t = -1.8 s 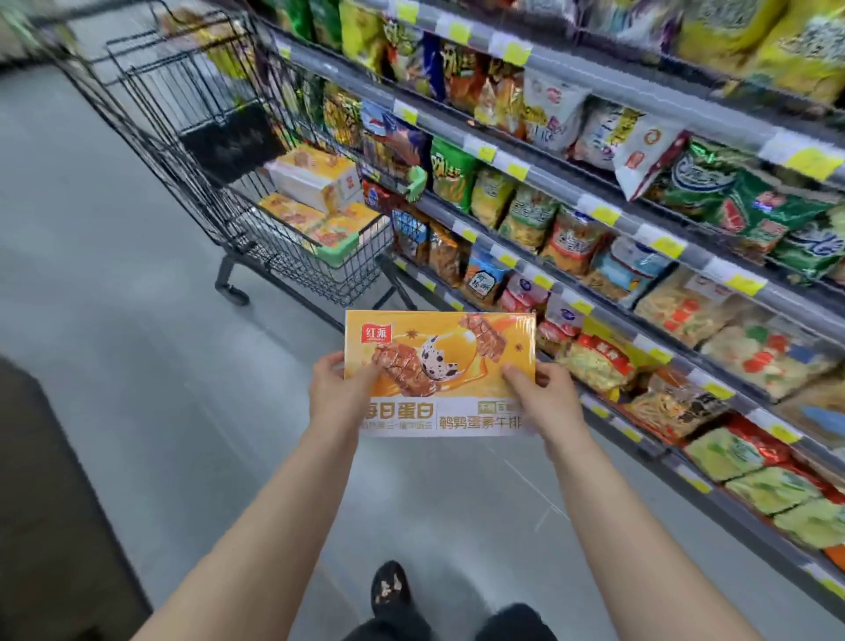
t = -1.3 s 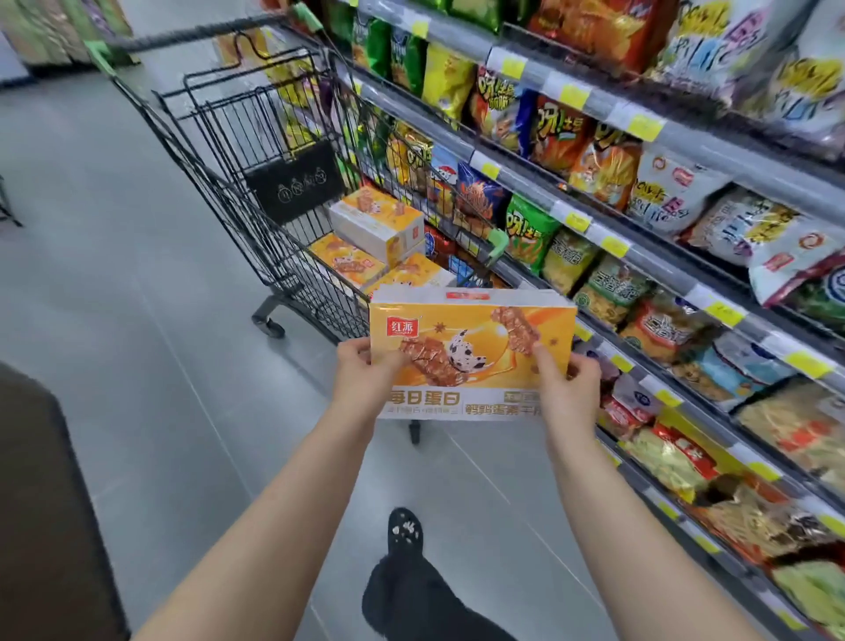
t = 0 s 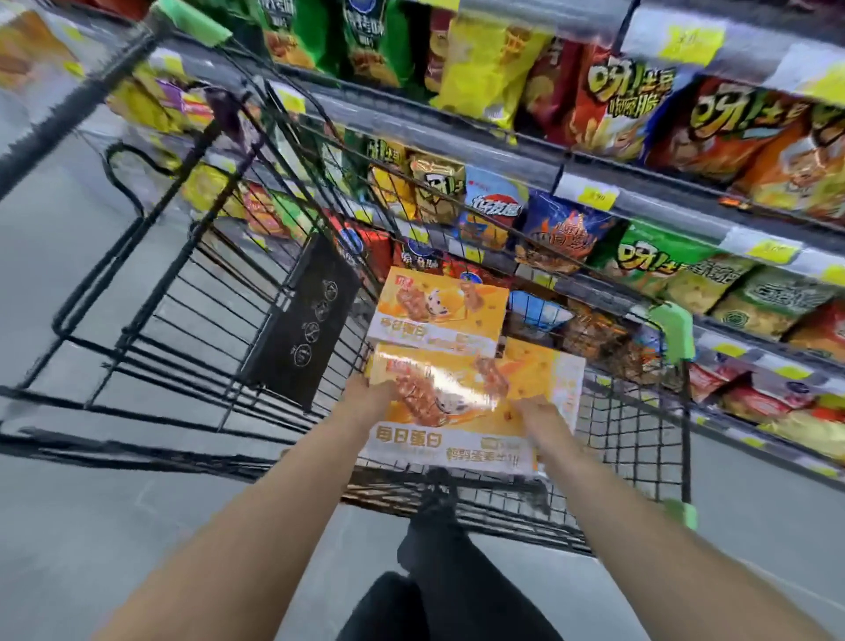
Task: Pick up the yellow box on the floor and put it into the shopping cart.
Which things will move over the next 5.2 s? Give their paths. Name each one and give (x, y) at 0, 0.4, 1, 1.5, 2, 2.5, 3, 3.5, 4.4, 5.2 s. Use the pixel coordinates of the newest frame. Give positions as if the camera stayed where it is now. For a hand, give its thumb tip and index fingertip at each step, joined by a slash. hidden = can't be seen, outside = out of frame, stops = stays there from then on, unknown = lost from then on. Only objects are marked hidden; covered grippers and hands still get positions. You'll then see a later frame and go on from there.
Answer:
yellow and white snack box: (452, 410) (414, 412) (413, 388) stops
left hand: (402, 386)/(376, 383) (380, 381)/(354, 386) (402, 351)/(404, 356) outside outside outside outside outside outside outside
right hand: (514, 395)/(522, 402) (474, 405)/(481, 409) (464, 384)/(461, 384) (832, 610)/(814, 598) outside outside outside outside outside outside

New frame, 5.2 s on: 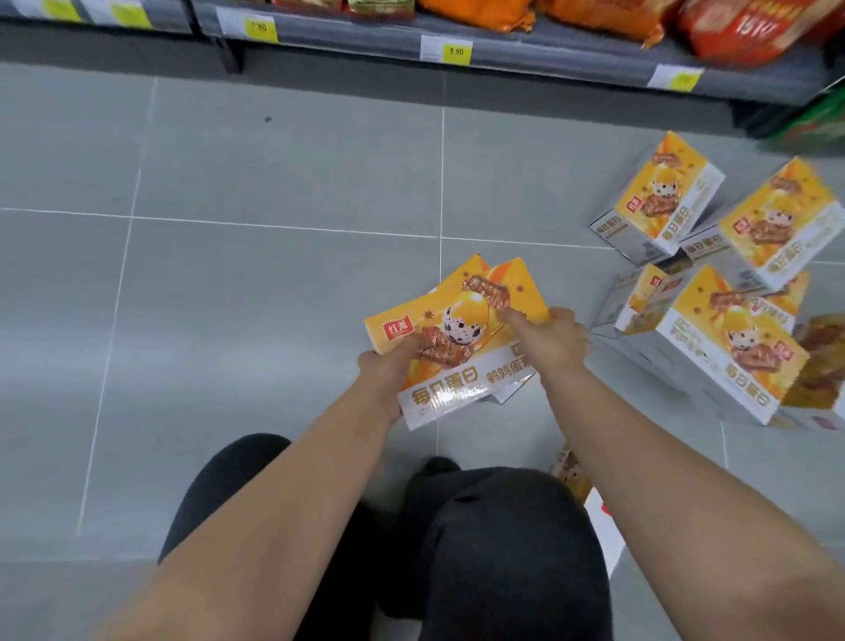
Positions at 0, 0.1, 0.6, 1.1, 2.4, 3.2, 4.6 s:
left hand: (429, 333)/(402, 348) (424, 312)/(384, 332) unknown
right hand: (503, 304)/(539, 315) (506, 283)/(544, 307) unknown

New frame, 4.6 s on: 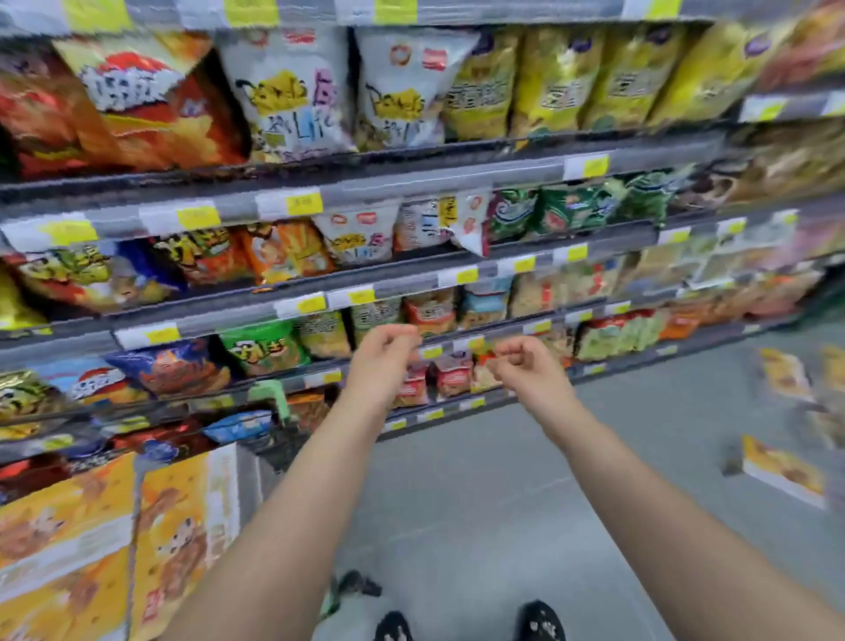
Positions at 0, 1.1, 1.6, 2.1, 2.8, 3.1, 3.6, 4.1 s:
yellow and white snack box: (782, 472) (782, 472) (782, 472) (782, 472) (779, 475) (795, 463) outside outside
left hand: (409, 332)/(418, 329) outside outside outside (771, 458)/(741, 455) (797, 436)/(759, 432) outside outside
right hand: (485, 365)/(492, 356) outside outside outside (812, 483)/(817, 492) (819, 465)/(820, 484) outside outside

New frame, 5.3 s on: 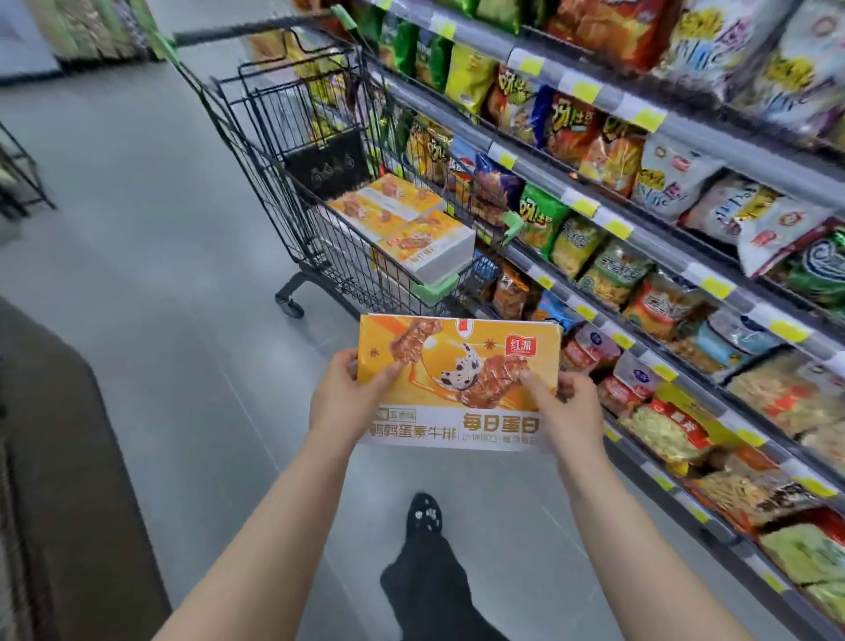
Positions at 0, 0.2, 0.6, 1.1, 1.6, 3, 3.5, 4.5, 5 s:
yellow and white snack box: (457, 382) (426, 301) (365, 200) (337, 140) (378, 145) (362, 80) hidden hidden hidden
left hand: (401, 358)/(373, 353) (372, 289)/(351, 281) (320, 196)/(308, 190) (311, 132)/(313, 139) (359, 145)/(354, 147) (432, 170)/(428, 159) (444, 392)/(441, 385) outside unknown
right hand: (522, 368)/(543, 375) (480, 290)/(497, 300) (414, 192)/(430, 205) (384, 150)/(405, 175) (417, 158)/(425, 181) (410, 224)/(419, 218) (360, 493)/(365, 493) outside unknown

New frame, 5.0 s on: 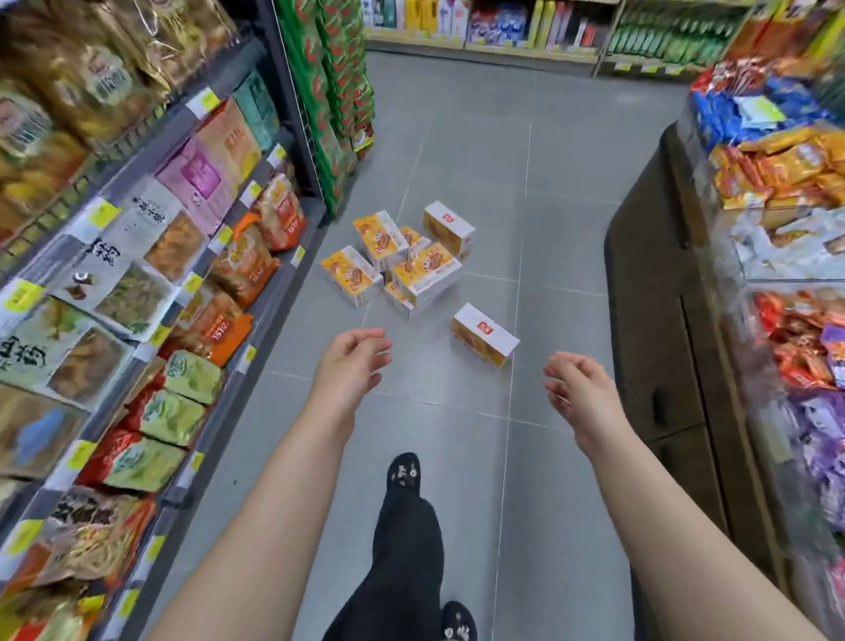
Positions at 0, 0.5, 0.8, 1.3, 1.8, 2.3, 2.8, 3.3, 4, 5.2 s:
yellow and white snack box: (485, 334) (485, 334) (485, 334) (486, 333) (491, 312) (481, 174) (423, 159) (227, 488) hidden hidden
left hand: (380, 341)/(386, 332) (458, 226)/(462, 223) (470, 256)/(467, 256) (462, 322)/(453, 312) (463, 307)/(461, 299) (437, 158)/(434, 151) (358, 154)/(345, 150) (137, 625)/(102, 635) unknown
right hand: (548, 361)/(549, 357) (534, 266)/(539, 267) (523, 280)/(532, 280) (496, 353)/(523, 335) (506, 329)/(530, 313) (517, 141)/(527, 143) (449, 103)/(459, 104) (177, 362)/(200, 350) unknown

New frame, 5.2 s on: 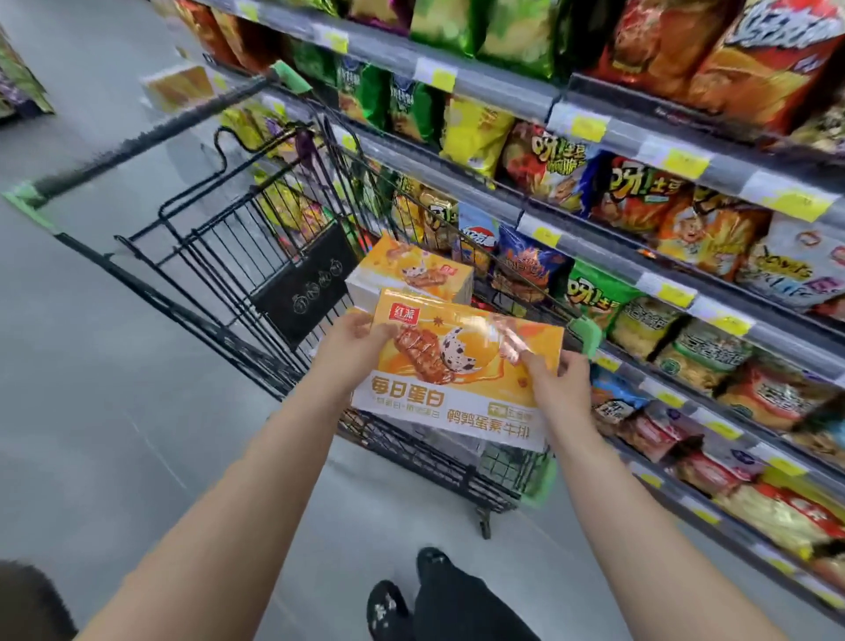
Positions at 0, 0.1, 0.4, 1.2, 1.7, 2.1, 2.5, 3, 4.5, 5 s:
yellow and white snack box: (458, 369) (440, 356) (397, 337) (359, 303) (359, 303) hidden hidden hidden hidden hidden
left hand: (394, 318)/(372, 315) (385, 309)/(377, 314) (361, 299)/(350, 306) (359, 264)/(366, 265) (566, 369)/(575, 377) outside outside unknown
right hand: (522, 345)/(541, 354) (499, 335)/(511, 350) (451, 328)/(466, 342) (411, 306)/(436, 313) (567, 453)/(584, 448) outside outside unknown

